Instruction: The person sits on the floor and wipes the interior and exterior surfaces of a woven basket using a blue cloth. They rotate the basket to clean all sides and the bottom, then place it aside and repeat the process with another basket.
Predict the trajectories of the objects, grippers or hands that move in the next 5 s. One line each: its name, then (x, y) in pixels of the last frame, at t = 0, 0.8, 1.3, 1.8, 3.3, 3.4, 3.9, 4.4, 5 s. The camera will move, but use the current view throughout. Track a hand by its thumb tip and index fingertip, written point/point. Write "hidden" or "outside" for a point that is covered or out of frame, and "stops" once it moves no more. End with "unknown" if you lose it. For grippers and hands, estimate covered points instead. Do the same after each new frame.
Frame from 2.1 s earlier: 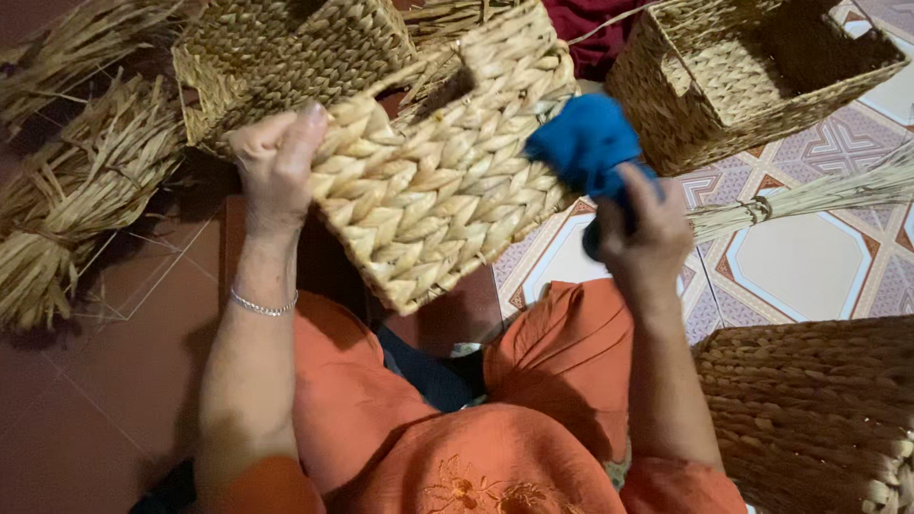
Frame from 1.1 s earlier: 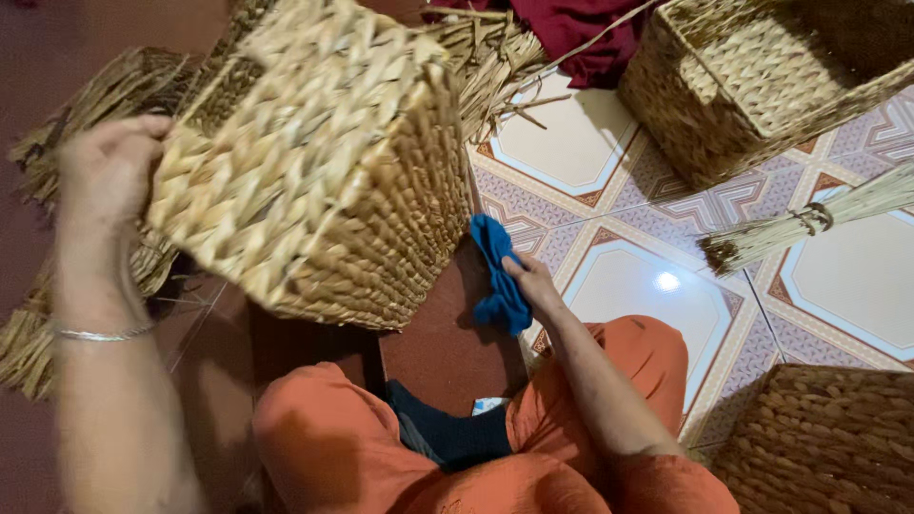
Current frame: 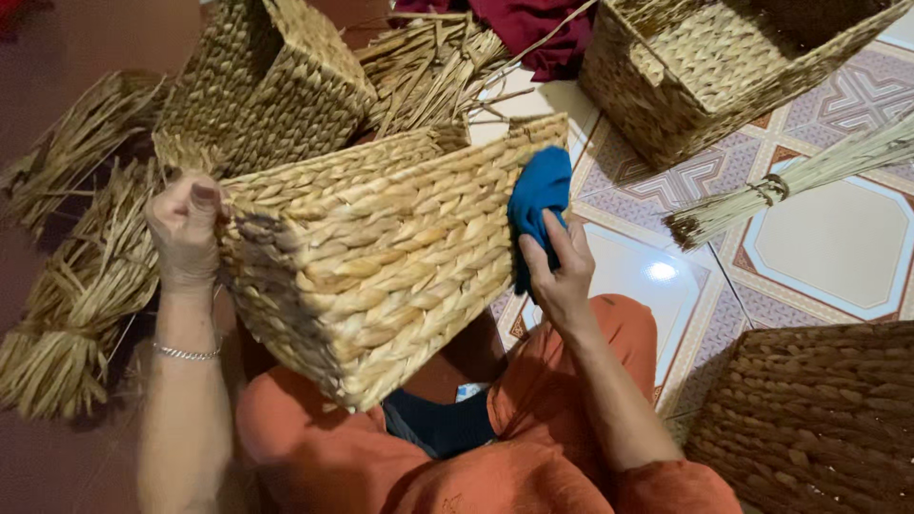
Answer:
woven rectangular basket: (386, 257) (354, 264) (324, 282) (314, 288) (312, 266) (315, 276) (313, 267) (302, 280) (311, 257)
blue cloth: (540, 200) (290, 332) (362, 224) (306, 241) (261, 415) (363, 269) (277, 391) (429, 176) (279, 405)
left hand: (204, 194)/(223, 216) (173, 305)/(184, 337) (161, 348)/(181, 366) (174, 348)/(194, 364) (150, 341)/(167, 356) (153, 338)/(170, 357) (141, 333)/(159, 351) (137, 328)/(155, 340) (138, 326)/(155, 336)
right hand: (529, 239)/(547, 213) (351, 350)/(315, 338) (376, 266)/(358, 241) (368, 268)/(347, 246) (337, 420)/(290, 415) (419, 287)/(379, 276) (334, 420)/(296, 409) (456, 216)/(450, 191) (348, 409)/(303, 400)

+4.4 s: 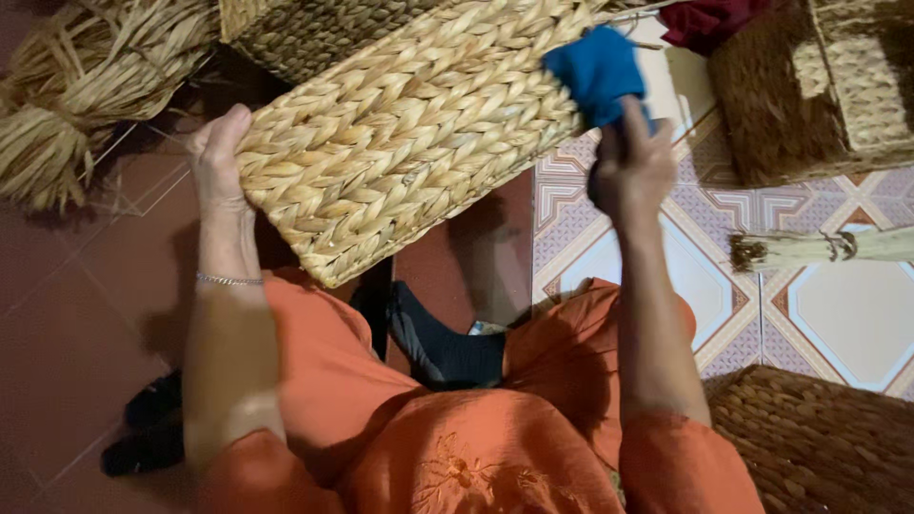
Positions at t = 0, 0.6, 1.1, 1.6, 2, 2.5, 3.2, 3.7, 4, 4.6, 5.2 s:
woven rectangular basket: (414, 136) (432, 116) (436, 118) (461, 113) (515, 106) (545, 133) (554, 150) (568, 157) (560, 150) (544, 149) (542, 152)
blue cloth: (600, 79) (373, 246) (645, 128) (635, 102) (692, 105) (804, 109) (663, 126) (644, 200) (693, 228) (501, 246) (669, 211)
left hand: (238, 108)/(251, 131) (240, 107)/(253, 127) (252, 110)/(265, 130) (271, 109)/(283, 117) (310, 86)/(320, 100) (387, 108)/(373, 141) (432, 150)/(413, 174) (481, 229)/(444, 225) (478, 274)/(455, 255) (459, 273)/(446, 267) (520, 268)/(519, 240)
right hand: (601, 134)/(617, 103) (433, 277)/(404, 249) (668, 116)/(679, 97) (647, 104)/(650, 85) (707, 114)/(712, 95) (747, 152)/(779, 132) (668, 168)/(680, 144) (610, 227)/(636, 211) (684, 269)/(708, 248) (495, 288)/(502, 253) (656, 239)/(679, 217)

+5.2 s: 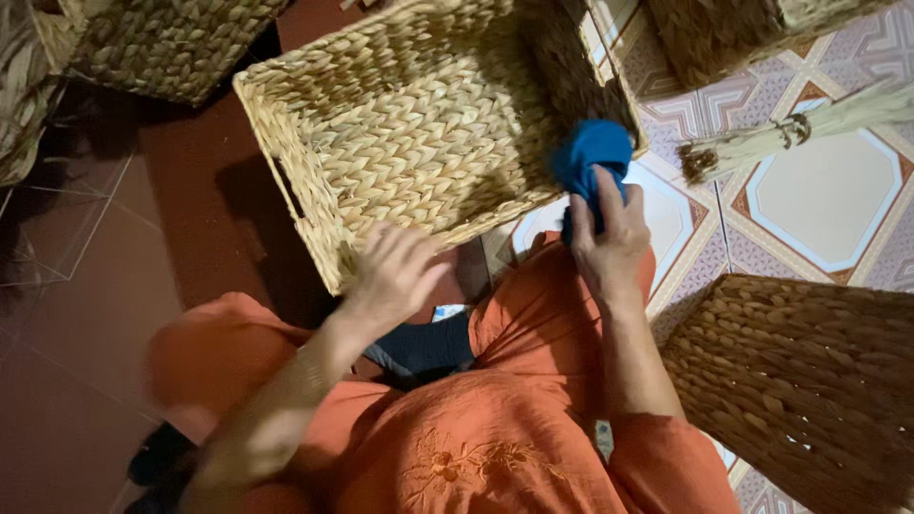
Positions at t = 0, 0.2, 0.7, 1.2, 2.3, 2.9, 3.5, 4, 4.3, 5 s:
woven rectangular basket: (436, 128) (441, 134) (453, 130) (453, 135) (447, 135) (455, 132) (452, 135) (451, 130) (451, 131) (458, 121)
left hand: (445, 263)/(435, 234) (489, 237)/(490, 214) (498, 226)/(500, 214) (499, 224)/(493, 220) (490, 219)/(487, 227) (497, 227)/(495, 219) (495, 228)/(493, 222) (491, 232)/(486, 232) (496, 236)/(488, 231) (481, 249)/(486, 208)
right hand: (584, 199)/(604, 170) (586, 201)/(605, 172) (586, 205)/(610, 181) (587, 207)/(611, 182) (592, 212)/(615, 188) (587, 209)/(610, 184) (588, 209)/(612, 183) (589, 210)/(615, 186) (589, 210)/(614, 186) (564, 216)/(582, 187)

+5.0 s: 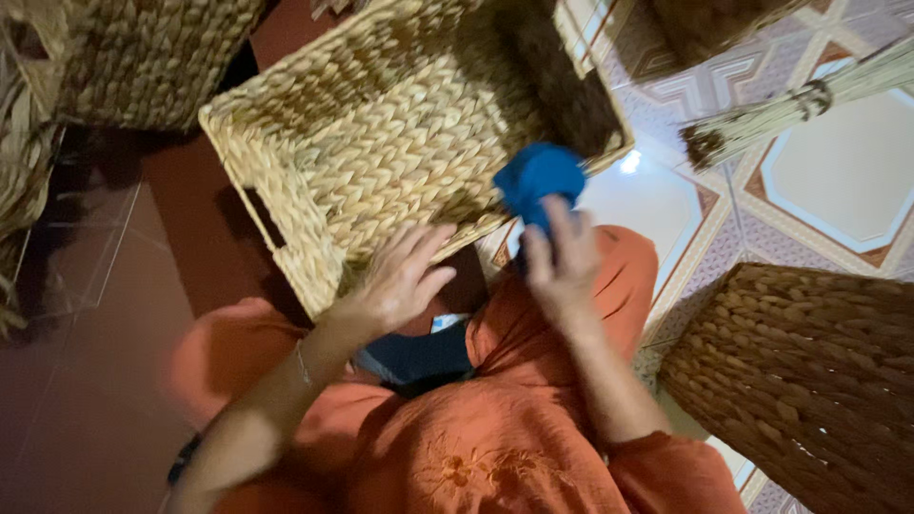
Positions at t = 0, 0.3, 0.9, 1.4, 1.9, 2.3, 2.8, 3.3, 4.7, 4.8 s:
woven rectangular basket: (411, 143) (400, 154) (409, 143) (392, 144) (407, 145) (401, 159) (398, 169) (407, 149) (401, 171) (399, 171)
blue cloth: (541, 183) (500, 208) (510, 217) (614, 123) outside (607, 166) (568, 85) (587, 107) (494, 6) (384, 31)
left hand: (448, 270)/(449, 229) (453, 255)/(454, 233) (451, 246)/(460, 236) (510, 227)/(500, 207) (511, 219)/(509, 206) (483, 251)/(494, 234) (487, 255)/(479, 249) (478, 57)/(477, 50) (258, 192)/(211, 161) (258, 197)/(236, 179)
right hand: (530, 231)/(544, 201) (523, 237)/(523, 204) (544, 252)/(548, 220) (602, 157)/(617, 125) (549, 31)/outside (596, 198)/(597, 159) (561, 137)/(562, 99) (580, 108)/(615, 75) (473, 32)/outside (387, 64)/(384, 26)

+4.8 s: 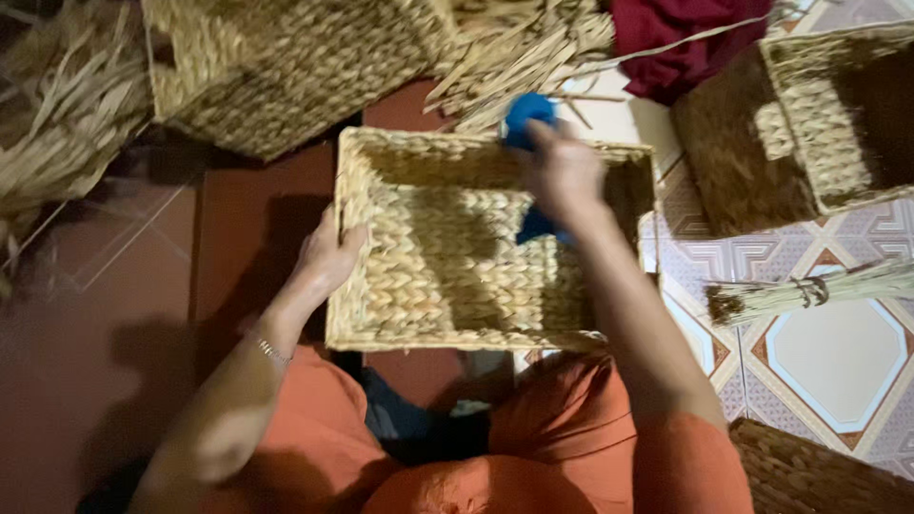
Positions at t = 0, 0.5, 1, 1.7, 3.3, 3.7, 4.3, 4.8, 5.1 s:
woven rectangular basket: (493, 243) (501, 250) (507, 251) (509, 242) (445, 177) (518, 186) (521, 175) (553, 174) (552, 178)
blue cloth: (530, 131) (517, 136) (488, 140) (344, 304) (595, 277) (535, 335) (588, 253) hidden hidden
left hand: (366, 230)/(344, 208) (362, 231)/(347, 212) (339, 221)/(356, 218) (335, 215)/(348, 206) unknown
right hand: (522, 156)/(531, 128) (542, 165)/(532, 134) (490, 161)/(498, 133) (381, 345)/(361, 315) (598, 246)/(604, 239) (529, 303)/(536, 289) (606, 247)/(607, 228) (519, 233)/(531, 219) (448, 305)/(444, 275)

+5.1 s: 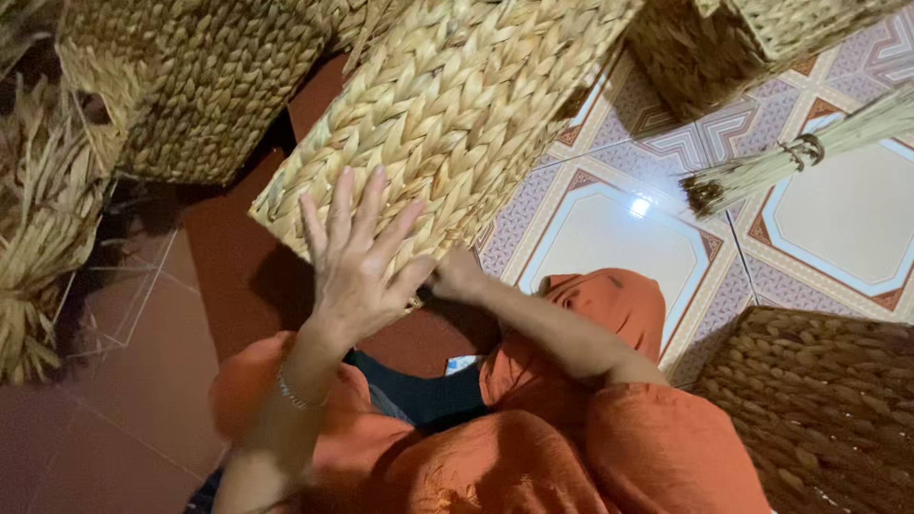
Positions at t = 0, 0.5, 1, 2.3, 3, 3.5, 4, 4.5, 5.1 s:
woven rectangular basket: (443, 121) (459, 133) (461, 140) (462, 132) (451, 146) (455, 139) (456, 144) (458, 138) (451, 142)
blue cloth: hidden hidden hidden (538, 180) (448, 293) (548, 166) (442, 298) (565, 181) (493, 225)
left hand: (429, 258)/(417, 203) (364, 229)/(318, 172) (367, 221)/(322, 166) (341, 228)/(312, 173) (341, 225)/(309, 172) (336, 214)/(311, 161) (342, 226)/(314, 176) (347, 223)/(320, 169) (343, 219)/(314, 168)
right hand: (424, 271)/(411, 244) (547, 139)/(540, 126) (444, 286)/(426, 267) (534, 144)/(539, 123) (432, 280)/(433, 278) (493, 127)/(500, 113) (426, 280)/(410, 255) (521, 145)/(530, 127) (487, 187)/(488, 173)

